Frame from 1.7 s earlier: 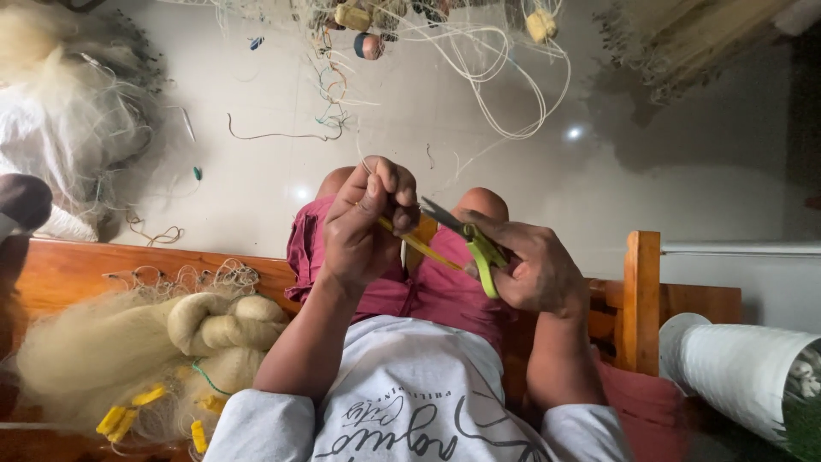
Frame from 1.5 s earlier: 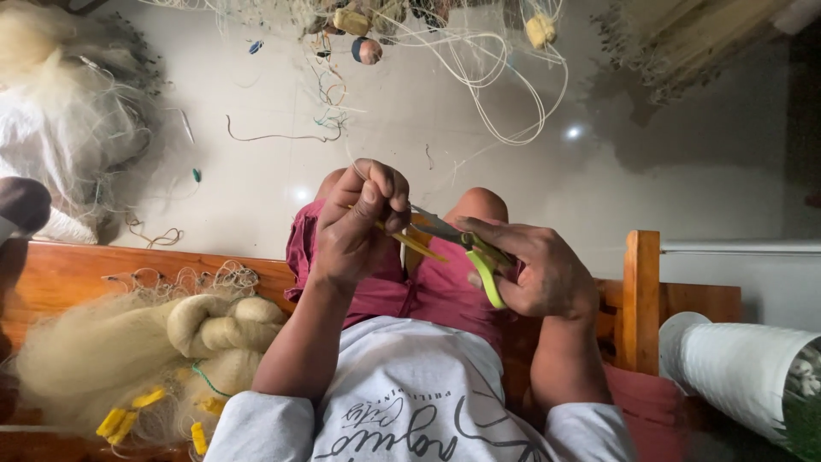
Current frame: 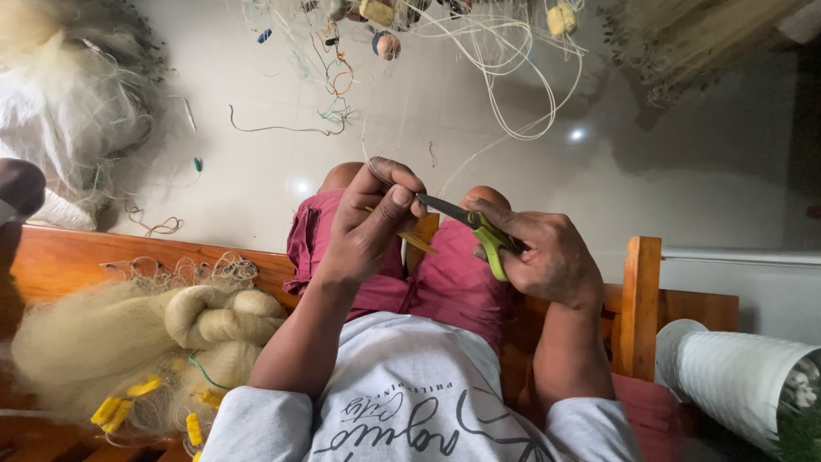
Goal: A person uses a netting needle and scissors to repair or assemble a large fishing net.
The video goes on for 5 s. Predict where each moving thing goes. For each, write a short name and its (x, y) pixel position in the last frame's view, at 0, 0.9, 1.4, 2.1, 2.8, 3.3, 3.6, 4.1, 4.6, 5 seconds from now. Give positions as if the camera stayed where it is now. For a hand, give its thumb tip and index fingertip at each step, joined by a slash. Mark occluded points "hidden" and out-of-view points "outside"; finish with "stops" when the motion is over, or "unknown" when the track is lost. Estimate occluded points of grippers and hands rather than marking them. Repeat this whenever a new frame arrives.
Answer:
green-handled scissors: (477, 223) (498, 218) (457, 183) (456, 153) (448, 141) (441, 146) (477, 148) (490, 222) stops
thin white fishing net line: (369, 164) (365, 162) (390, 183) (416, 178) (393, 199) (390, 196) (386, 186) (373, 182) (381, 183) (380, 184)
left hand: (404, 193)/(416, 185) (401, 189)/(410, 183) (392, 187)/(402, 183) (368, 177)/(388, 191) (417, 206)/(401, 178) (414, 199)/(420, 197) (405, 193)/(416, 192) (405, 194)/(416, 190) (419, 205)/(428, 202) (417, 206)/(427, 206)
right hand: (496, 249)/(472, 207) (484, 230)/(478, 194) (438, 207)/(446, 159) (433, 189)/(439, 138) (430, 176)/(431, 127) (445, 174)/(430, 132) (462, 169)/(464, 127) (485, 246)/(483, 194) (495, 252)/(488, 202) (508, 251)/(487, 202)

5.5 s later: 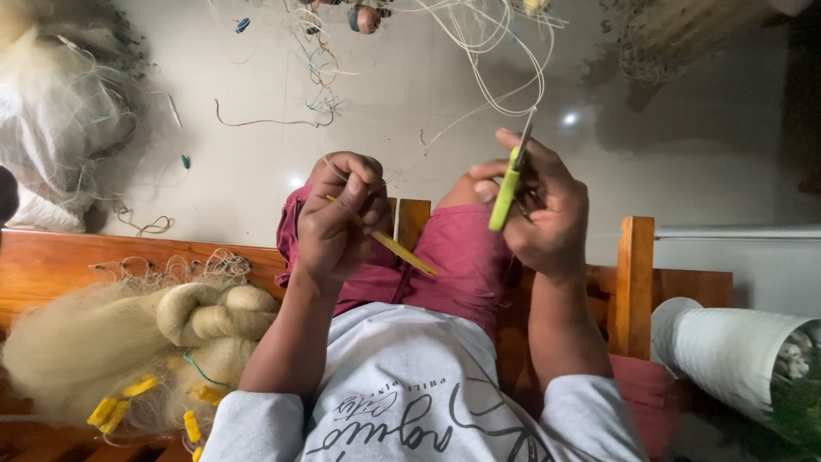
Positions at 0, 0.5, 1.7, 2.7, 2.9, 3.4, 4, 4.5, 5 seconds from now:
green-handled scissors: (516, 164) (410, 127) (408, 111) (483, 175) (487, 192) (471, 201) (487, 185) (427, 170) (444, 145)
thin white fishing net line: (346, 169) (345, 177) (361, 175) (360, 163) (362, 166) (362, 168) (364, 171) (351, 167) (391, 172)
left hand: (360, 175)/(367, 180) (349, 176)/(357, 179) (383, 169)/(385, 175) (383, 166)/(397, 164) (389, 173)/(402, 170) (394, 184)/(405, 180) (392, 185)/(405, 186) (388, 189)/(392, 182) (361, 164)/(378, 172)
right hand: (472, 187)/(497, 134) (397, 165)/(392, 112) (421, 143)/(400, 106) (471, 203)/(469, 151) (492, 220)/(480, 172) (478, 226)/(464, 178) (488, 211)/(484, 167) (430, 183)/(417, 147) (419, 172)/(418, 128)

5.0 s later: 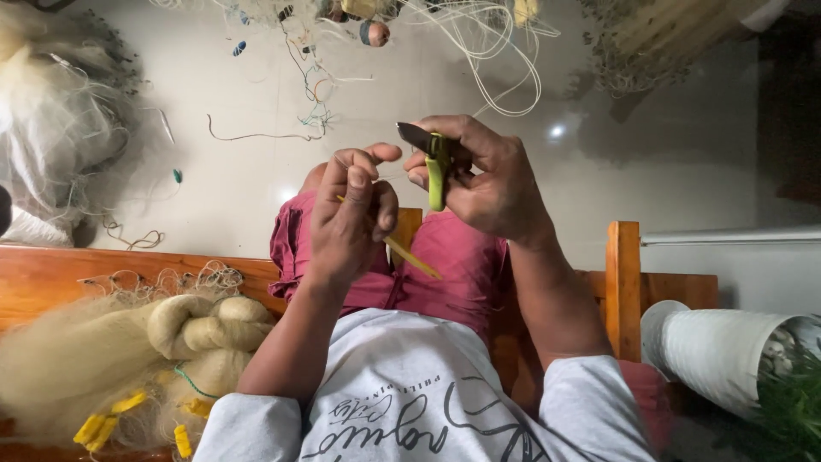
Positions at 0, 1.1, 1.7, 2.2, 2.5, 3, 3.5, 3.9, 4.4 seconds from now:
green-handled scissors: (435, 148) (434, 155) (481, 147) (475, 220) (468, 220) (469, 220) (537, 167) (500, 163) (519, 186)
yellow netting needle: (395, 245) (393, 241) (398, 244) (393, 240) (399, 240) (410, 233) (409, 250) (410, 258) (419, 272)
thin white fishing net line: (385, 175) (389, 178) (381, 169) (362, 161) (373, 162) (384, 167) (421, 205) (459, 191) (467, 214)
left hand: (357, 167)/(373, 175) (398, 182)/(398, 179) (390, 180)/(399, 183) (382, 181)/(394, 182) (397, 193)/(406, 192) (414, 196)/(422, 192) (404, 195)/(415, 199) (414, 212)/(422, 214) (461, 244)/(453, 215)
right hand: (411, 174)/(410, 132) (410, 171)/(407, 131) (453, 157)/(458, 118) (476, 251)/(467, 200) (475, 250)/(468, 207) (492, 245)/(476, 198) (492, 197)/(527, 147) (460, 201)/(490, 155) (473, 210)/(508, 170)

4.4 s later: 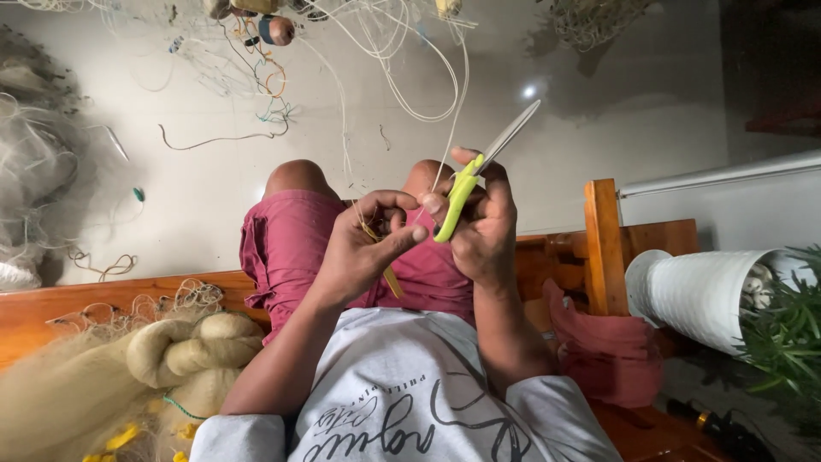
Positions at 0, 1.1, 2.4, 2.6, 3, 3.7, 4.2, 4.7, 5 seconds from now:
green-handled scissors: (476, 167) (481, 202) (466, 236) (466, 235) (519, 192) (466, 172) (465, 170) (463, 171) (481, 210)
thin white fishing net line: (427, 203) (418, 206) (413, 210) (413, 211) (408, 210) (407, 201) stops
left hand: (425, 235)/(414, 204) (405, 221)/(412, 216) (399, 223)/(405, 222) (400, 223)/(405, 222) (391, 224)/(400, 223) (387, 217)/(392, 218) (389, 203)/(400, 176) (398, 202)/(401, 195) (404, 205)/(403, 198)
right hand: (431, 198)/(462, 151) (443, 231)/(469, 183) (492, 256)/(466, 209) (496, 257)/(469, 210) (480, 225)/(503, 177) (420, 212)/(443, 168) (421, 211)/(440, 168) (425, 211)/(441, 171) (430, 215)/(459, 180)

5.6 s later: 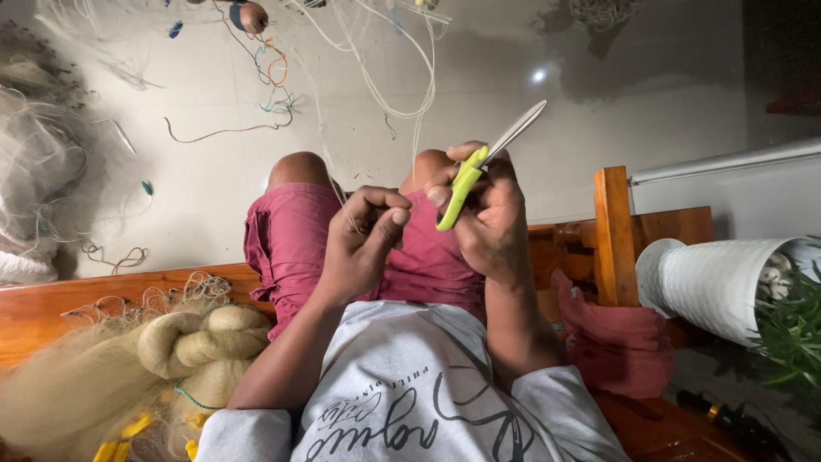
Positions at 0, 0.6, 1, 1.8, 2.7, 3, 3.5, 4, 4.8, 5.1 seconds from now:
green-handled scissors: (477, 160) (445, 140) (451, 152) (452, 301) (434, 317) (427, 323) stops
yellow netting needle: (390, 258) (386, 257) (388, 257) (420, 288) (570, 260) (777, 336) (796, 370) (597, 210) (432, 296) (372, 364)
thin white fishing net line: (413, 196) (407, 191) (414, 185) (336, 214) (432, 156) (457, 134) (435, 90) (316, 136) (280, 176) (279, 188)
left hand: (403, 209)/(406, 202) (395, 205)/(399, 200) (378, 201)/(384, 196) (362, 206)/(373, 221) (591, 329)/(609, 250) (344, 135)/(365, 142) outside (315, 104)/(348, 132) (332, 152)/(286, 169) (351, 167)/(299, 180)
right hand: (433, 192)/(453, 155) (404, 189)/(427, 143) (416, 182)/(435, 151) (464, 313)/(444, 289) (557, 275)/(573, 252) (766, 320)/(781, 327) outside (630, 221)/(613, 191) (436, 303)/(411, 294) (391, 346)/(367, 346)

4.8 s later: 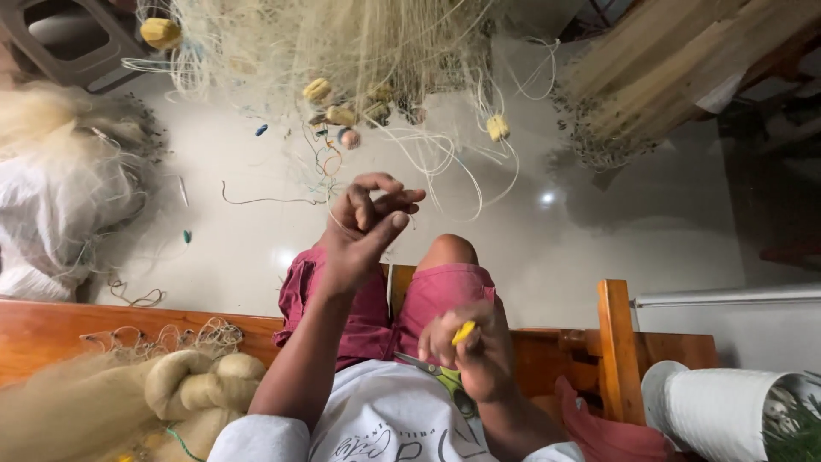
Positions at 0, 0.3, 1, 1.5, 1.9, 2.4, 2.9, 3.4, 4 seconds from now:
yellow netting needle: (463, 332) (410, 380) (435, 150) (316, 361) (435, 208) (407, 203) (418, 271) (436, 284) (404, 261)
thin white fishing net line: (357, 228) (354, 237) (335, 238) (339, 217) (338, 214) (344, 214) (373, 194) (379, 191) (368, 202)
left hand: (400, 216)/(365, 223) (412, 229)/(372, 232) (392, 227)/(340, 221) (394, 207)/(352, 205) (379, 209)/(342, 204) (369, 198)/(360, 210) (395, 194)/(395, 182) (390, 192)/(381, 207) (387, 185)/(363, 198)
right hand: (466, 339)/(447, 329) (427, 368)/(409, 363) (390, 176)/(388, 165) (314, 357)/(304, 367) (454, 222)/(444, 210) (419, 201)/(409, 194) (430, 267)/(409, 310) (445, 304)/(436, 299) (394, 260)/(380, 244)

